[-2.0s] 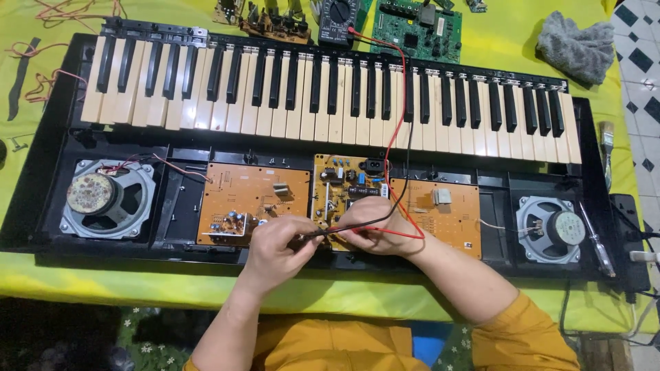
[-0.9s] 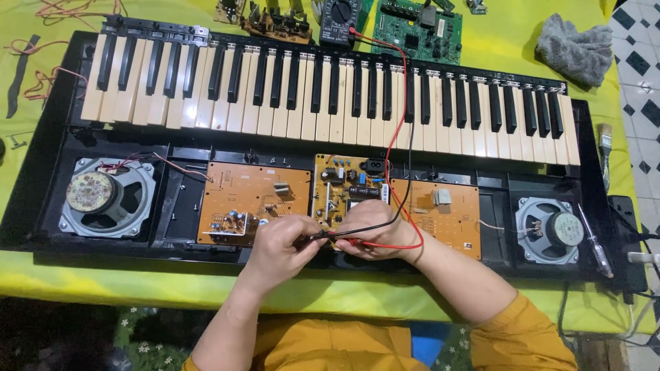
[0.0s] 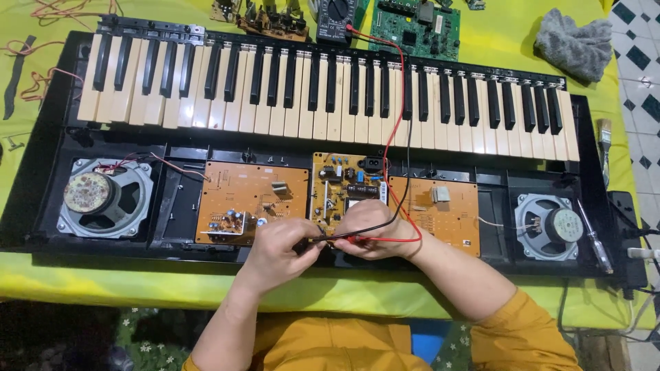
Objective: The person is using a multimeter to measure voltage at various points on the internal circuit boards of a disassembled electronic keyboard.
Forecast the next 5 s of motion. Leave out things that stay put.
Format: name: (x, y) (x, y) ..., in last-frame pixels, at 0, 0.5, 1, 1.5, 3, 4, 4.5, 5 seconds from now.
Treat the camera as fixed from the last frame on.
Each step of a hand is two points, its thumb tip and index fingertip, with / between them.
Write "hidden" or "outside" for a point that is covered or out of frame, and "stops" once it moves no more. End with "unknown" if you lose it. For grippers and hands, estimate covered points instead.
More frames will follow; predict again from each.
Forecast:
black multimeter probe: (307, 242) (305, 242) (307, 241) (309, 244) (318, 239) (314, 225) (317, 225) (318, 235)
red multimeter probe: (354, 239) (355, 240) (352, 244) (358, 232) (356, 230) (356, 225) (360, 222) (356, 228)
left hand: (321, 242)/(319, 241) (319, 242)/(315, 240) (319, 242)/(314, 241) (320, 245)/(317, 244) (328, 245)/(326, 235) (319, 230)/(320, 219) (323, 228)/(322, 222) (329, 238)/(326, 234)
right hand: (335, 242)/(332, 240) (335, 244)/(332, 242) (332, 249)/(329, 246) (337, 234)/(345, 238) (337, 234)/(345, 234) (337, 227)/(344, 231) (343, 228)/(348, 230) (339, 231)/(349, 234)

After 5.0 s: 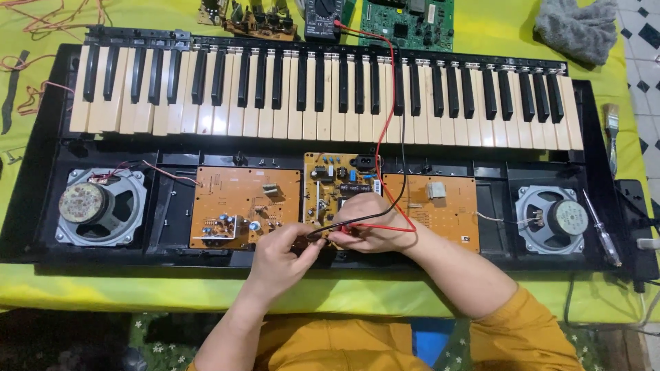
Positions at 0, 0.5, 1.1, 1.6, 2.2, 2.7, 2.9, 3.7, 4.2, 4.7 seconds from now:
red multimeter probe: (346, 228) (346, 229) (345, 230) (345, 228) (346, 228) (346, 229) (345, 229) (344, 229) (357, 213) (352, 212)
right hand: (328, 232)/(340, 235) (329, 231)/(347, 237) (328, 239)/(336, 239) (330, 231)/(342, 235) (331, 232)/(339, 234) (329, 234)/(343, 237) (330, 232)/(345, 236) (330, 233)/(339, 234) (339, 218)/(343, 220) (332, 217)/(340, 218)

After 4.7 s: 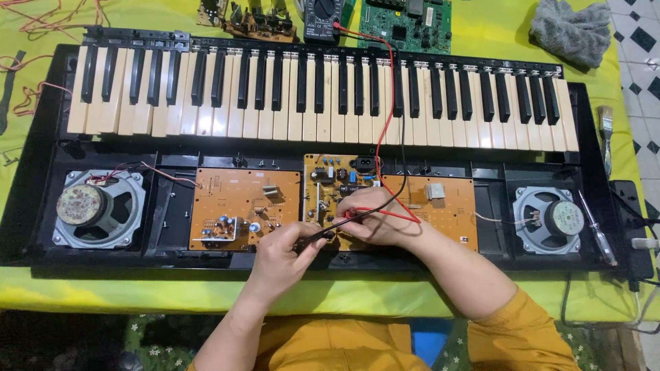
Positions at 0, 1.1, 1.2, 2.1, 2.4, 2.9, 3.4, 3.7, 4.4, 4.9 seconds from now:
black multimeter probe: (311, 238) (325, 240) (326, 240) (327, 241) (328, 241) (323, 242) (322, 245) (323, 246) stops
red multimeter probe: (352, 213) (353, 217) (353, 216) (353, 221) (353, 221) (351, 222) (350, 225) (351, 224) (356, 227) (355, 235)
left hand: (322, 239)/(316, 237) (332, 242)/(325, 238) (333, 243)/(326, 240) (333, 241)/(325, 240) (334, 243)/(326, 240) (331, 244)/(325, 244) (332, 247)/(325, 246) stops
right hand: (332, 219)/(340, 219) (338, 223)/(344, 223) (337, 222)/(345, 223) (338, 225)/(346, 225) (338, 224)/(346, 225) (338, 230)/(352, 230) (334, 235)/(350, 233) (335, 233)/(350, 232) stops

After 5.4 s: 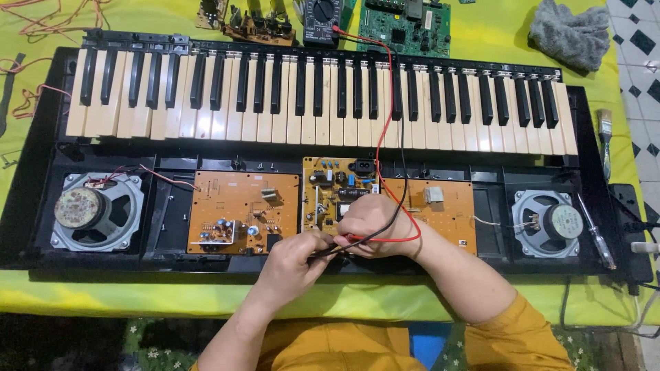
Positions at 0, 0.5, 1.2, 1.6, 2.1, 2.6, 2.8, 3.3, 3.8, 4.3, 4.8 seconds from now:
black multimeter probe: (324, 253) (321, 250) (321, 253) (328, 250) (336, 251) (334, 252) (334, 253) (332, 253) (343, 261) (344, 266) (345, 222)
red multimeter probe: (353, 237) (352, 234) (352, 235) (369, 223) (395, 251) (389, 258) (386, 256) stops
left hand: (329, 256)/(324, 250) (334, 255)/(324, 246) (335, 258)/(323, 251) (333, 258)/(324, 251) (342, 256)/(336, 252) (340, 256)/(336, 251) (340, 255)/(337, 252) (339, 254)/(335, 251) (343, 264)/(339, 262) (345, 262)/(343, 264) (349, 229)/(349, 222)
right hand: (335, 238)/(350, 237) (335, 242)/(345, 240) (335, 244)/(343, 241) (349, 231)/(356, 230) (387, 254)/(387, 248) (379, 257)/(379, 254) stops

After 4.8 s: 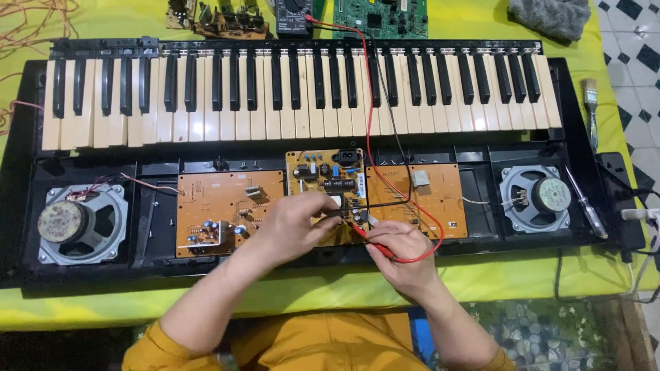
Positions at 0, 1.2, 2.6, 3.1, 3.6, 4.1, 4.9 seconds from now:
black multimeter probe: (332, 212) (328, 209) (337, 231) (338, 232) (340, 233) (323, 240) (328, 242)
left hand: (337, 219)/(336, 211) (332, 216)/(331, 209) (340, 234)/(338, 232) (343, 236)/(337, 234) (345, 237)/(337, 235) (337, 245)/(327, 240) (342, 248)/(332, 240)

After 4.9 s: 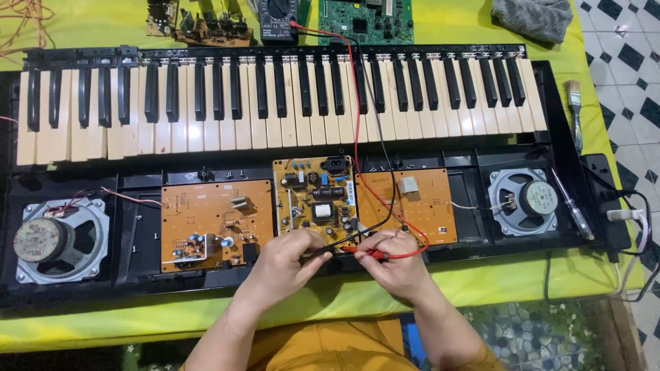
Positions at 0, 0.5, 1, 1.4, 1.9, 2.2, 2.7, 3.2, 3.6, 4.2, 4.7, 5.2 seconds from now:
black multimeter probe: (317, 253) (318, 249) (330, 253) (329, 241) (338, 246) (338, 245) (337, 247) (332, 247) (334, 247) (341, 251) (335, 245) (347, 217)
red multimeter probe: (367, 253) (369, 245) (367, 247) (384, 242) (380, 242) (379, 243) (380, 243) (378, 241) (378, 241) (385, 241) stops
left hand: (331, 258)/(321, 250) (325, 249)/(321, 244) (332, 257)/(332, 250) (333, 243)/(330, 236) (337, 250)/(335, 244) (334, 251)/(334, 246) (337, 250)/(336, 245) (336, 247)/(334, 241) (335, 249)/(335, 241) (345, 247)/(346, 242) (339, 245)/(338, 236) (353, 219)/(354, 213)
right hand: (355, 254)/(357, 253) (359, 243)/(361, 242) (354, 248)/(356, 246) (376, 235)/(377, 242) (372, 238)/(375, 235) (372, 239)/(372, 239) (369, 239)/(370, 240) (373, 238)/(375, 240) (369, 236)/(371, 238) (379, 230)/(380, 238) (382, 231)/(384, 239) (370, 233)/(374, 240)

